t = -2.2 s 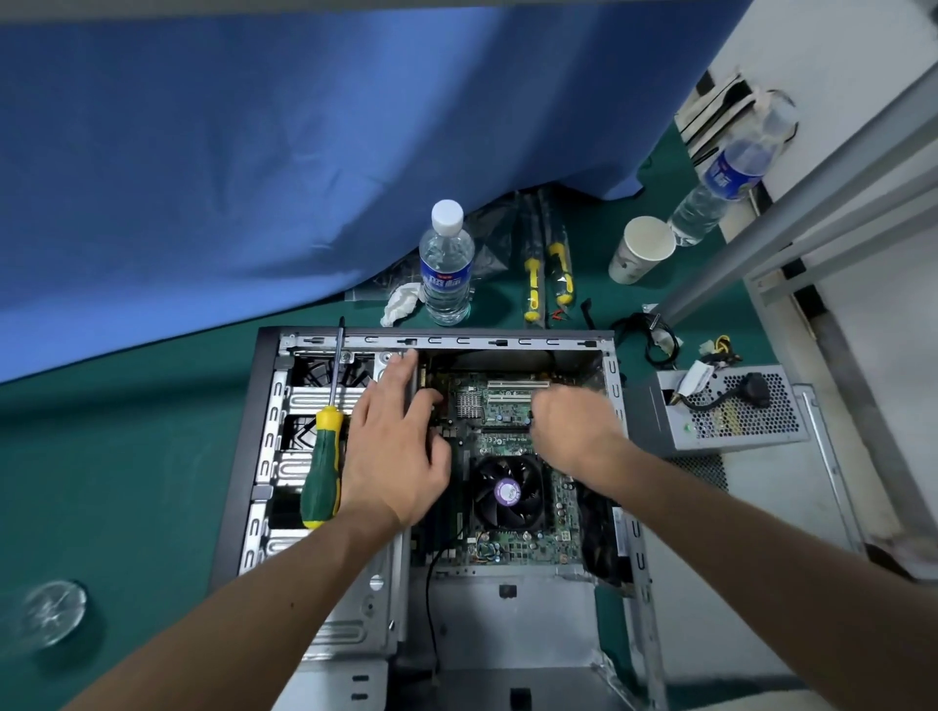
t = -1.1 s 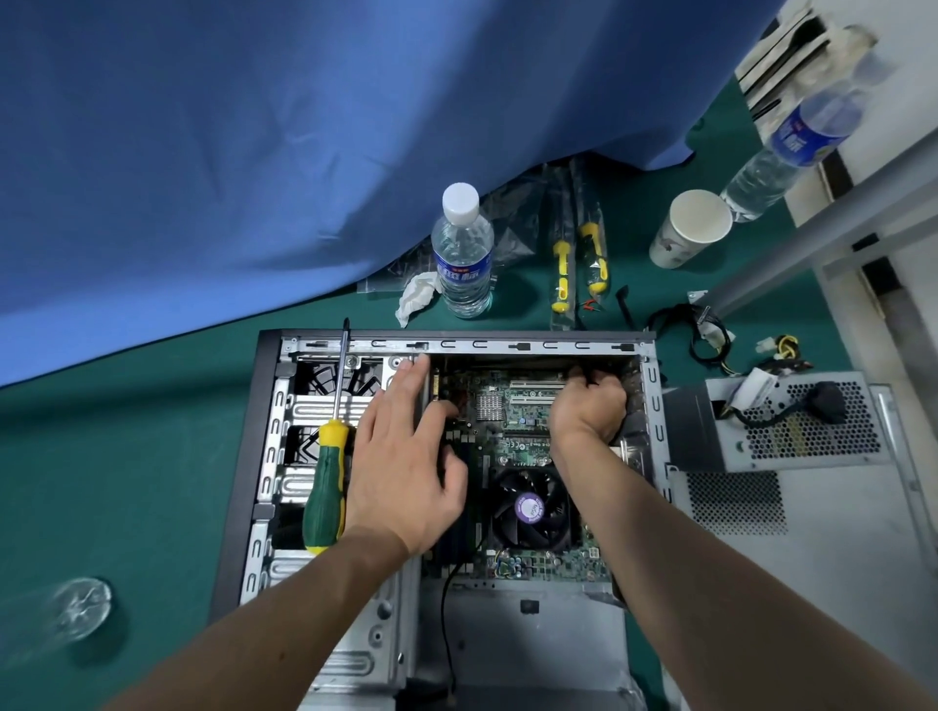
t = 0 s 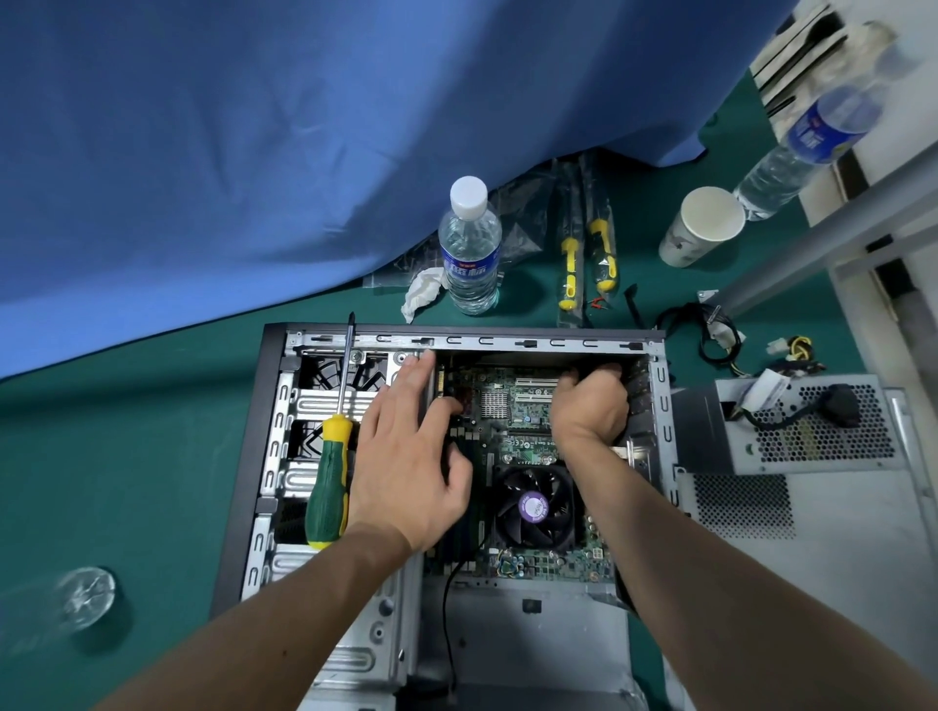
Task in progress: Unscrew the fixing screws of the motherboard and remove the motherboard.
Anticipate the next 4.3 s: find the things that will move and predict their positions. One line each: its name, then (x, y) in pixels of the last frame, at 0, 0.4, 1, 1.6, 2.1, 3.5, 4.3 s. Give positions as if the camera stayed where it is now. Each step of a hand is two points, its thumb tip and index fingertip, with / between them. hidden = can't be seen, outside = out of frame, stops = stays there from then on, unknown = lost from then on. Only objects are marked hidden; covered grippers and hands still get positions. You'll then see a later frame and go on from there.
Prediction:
right hand: (571, 373)/(590, 383) (575, 369)/(584, 385) (573, 375)/(584, 386) (582, 371)/(585, 384) (596, 376)/(593, 383) (571, 371)/(585, 383) (564, 372)/(577, 386)

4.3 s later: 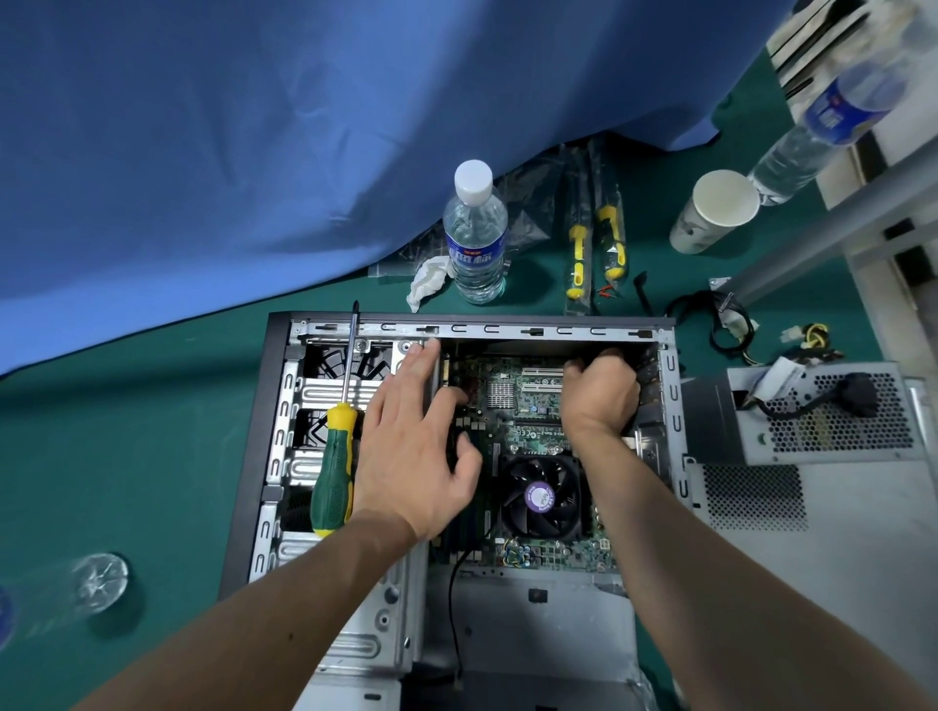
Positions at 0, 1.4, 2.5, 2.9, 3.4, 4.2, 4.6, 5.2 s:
left hand: (462, 438)/(454, 405) (461, 436)/(452, 410) (480, 374)/(465, 366) (473, 365)/(451, 360) (474, 355)/(447, 361) (476, 360)/(462, 362) (477, 362)/(467, 363) (476, 360)/(450, 362)
right hand: (571, 362)/(584, 376) (625, 310)/(625, 298) (584, 295)/(607, 339) stops

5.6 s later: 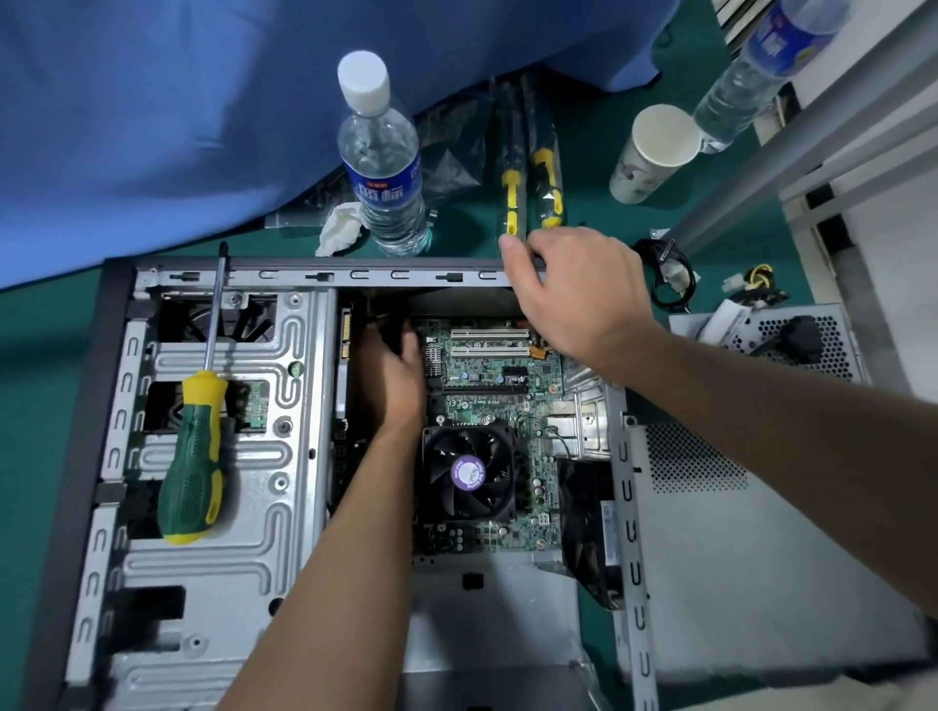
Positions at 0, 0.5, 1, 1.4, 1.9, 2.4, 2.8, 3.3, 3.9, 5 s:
black cable with white tag: hidden hidden hidden hidden hidden hidden hidden hidden (374, 586) (372, 607)
left hand: (400, 323)/(367, 325) (393, 316)/(354, 319) (394, 320)/(375, 324) (392, 319)/(356, 321) (401, 319)/(380, 326) (407, 316)/(400, 334) (432, 373)/(417, 358) (398, 524)/(427, 455) (336, 440)/(341, 377) (331, 436)/(339, 375)
right hand: (511, 232)/(542, 287) (510, 233)/(544, 287) (508, 231)/(547, 286) (510, 231)/(548, 287) (509, 233)/(544, 286) (508, 232)/(543, 290) (506, 229)/(539, 283) (507, 229)/(536, 282) (507, 228)/(535, 272) (352, 544)/(344, 536)

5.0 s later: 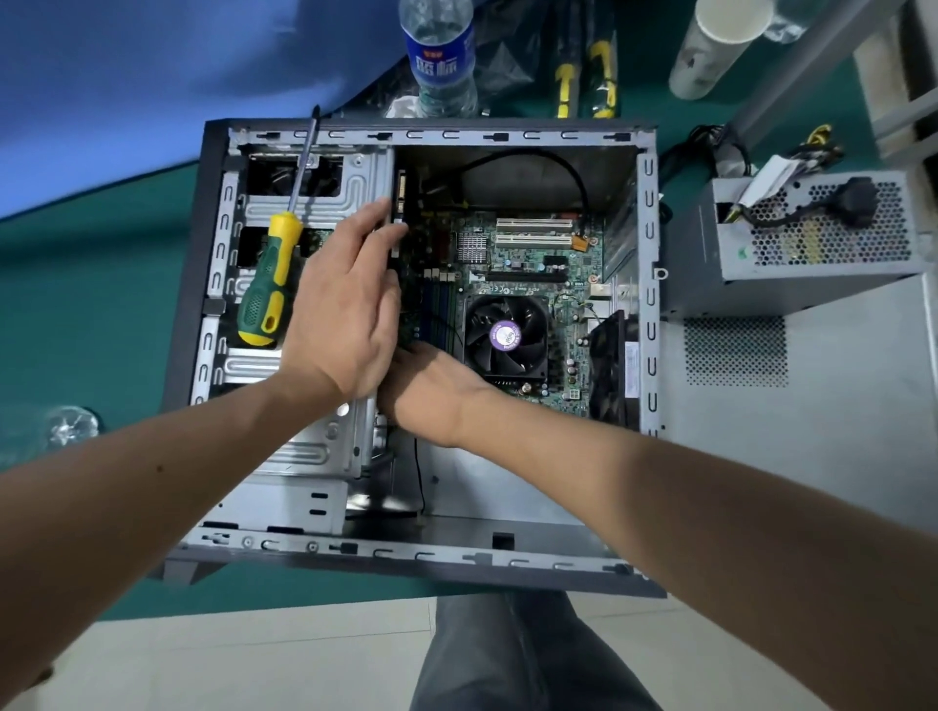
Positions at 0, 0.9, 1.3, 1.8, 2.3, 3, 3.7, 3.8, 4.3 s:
black cable with white tag: (416, 444) (419, 463) (420, 448) (424, 457) (466, 395) (554, 293) (550, 279) stops
left hand: (387, 273)/(395, 227) (388, 274)/(395, 227) (387, 271)/(394, 226) (389, 273)/(396, 228) (390, 273)/(397, 226) (392, 278)/(394, 226) (395, 285)/(394, 230) (395, 285)/(397, 230) (455, 320)/(470, 263)
right hand: (401, 391)/(394, 390) (402, 406)/(390, 399) (431, 417)/(429, 422) (432, 417)/(421, 422) (508, 308)/(503, 306) (546, 302)/(560, 303) (553, 287)/(555, 278) (552, 286)/(556, 279) (548, 280)/(548, 268)

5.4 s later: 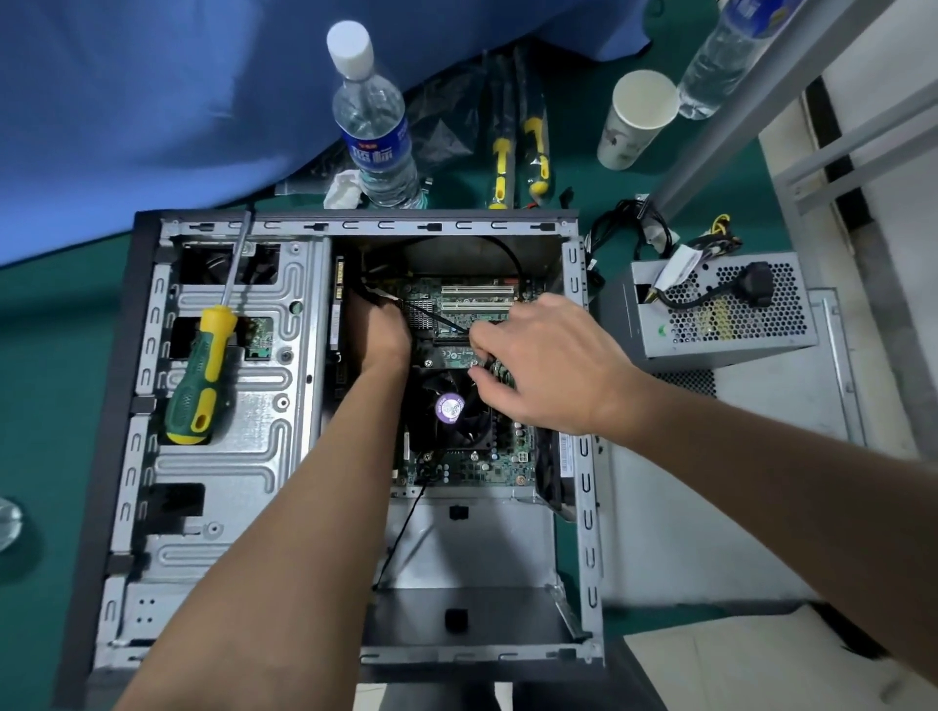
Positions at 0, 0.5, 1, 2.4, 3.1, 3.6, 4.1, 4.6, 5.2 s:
black cable with white tag: (473, 346) (472, 357) (482, 381) hidden (477, 408) (501, 519) (532, 501) (525, 535) (526, 537)
right hand: (470, 362)/(490, 352) (471, 357)/(461, 326) (481, 349)/(457, 302) (482, 349)/(472, 330) (483, 352)/(475, 334) (492, 350)/(489, 338) (491, 346)/(493, 349) (493, 341)/(492, 338) (504, 337)/(496, 338)

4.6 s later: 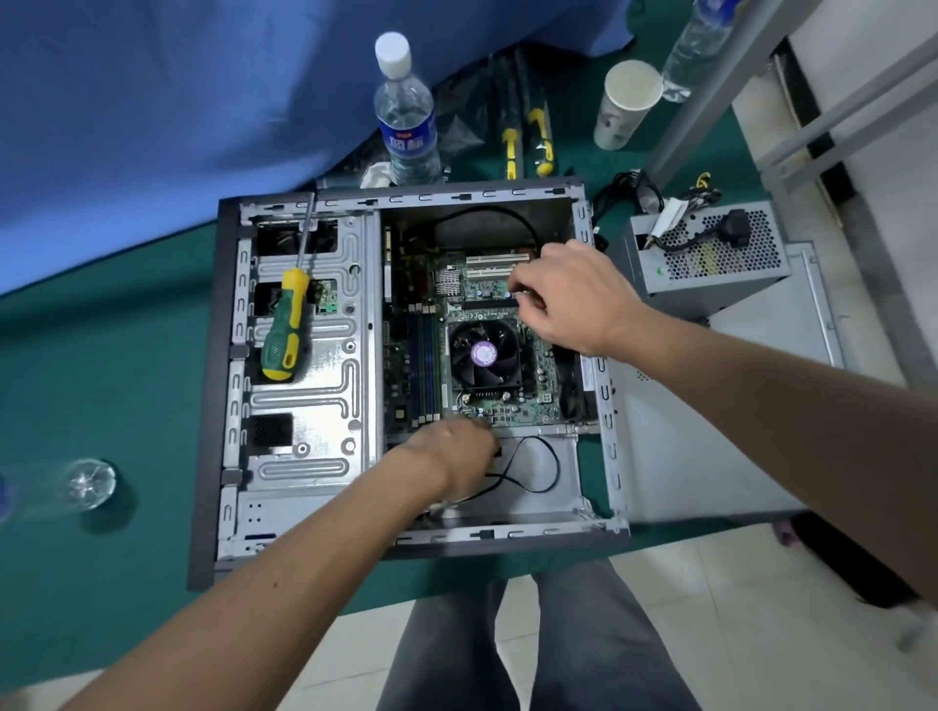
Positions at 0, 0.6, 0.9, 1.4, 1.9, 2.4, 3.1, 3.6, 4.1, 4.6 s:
green and yellow screwdriver: (295, 286) (302, 280) (359, 253) (518, 225) (564, 217) (558, 243) (577, 242) (554, 218) (550, 222) (550, 226)
black cable with orange connector: (487, 208) (487, 208) (487, 208) (487, 208) (487, 208) (488, 247) (489, 297) (490, 243) stops
left hand: (473, 452)/(480, 459) (301, 298)/(282, 247) (394, 261)/(380, 260) (452, 268)/(439, 265) (369, 267)/(345, 227) (369, 271)/(345, 228) (453, 285)/(437, 283) (422, 263)/(431, 249) (419, 273)/(421, 279) (417, 272)/(421, 280)
right hand: (520, 286)/(517, 288) (529, 284)/(521, 288) (518, 281)/(506, 269) (545, 261)/(540, 221) (564, 218)/(581, 200) (557, 246)/(573, 231) (587, 239)/(585, 226) (557, 206)/(558, 193) stops

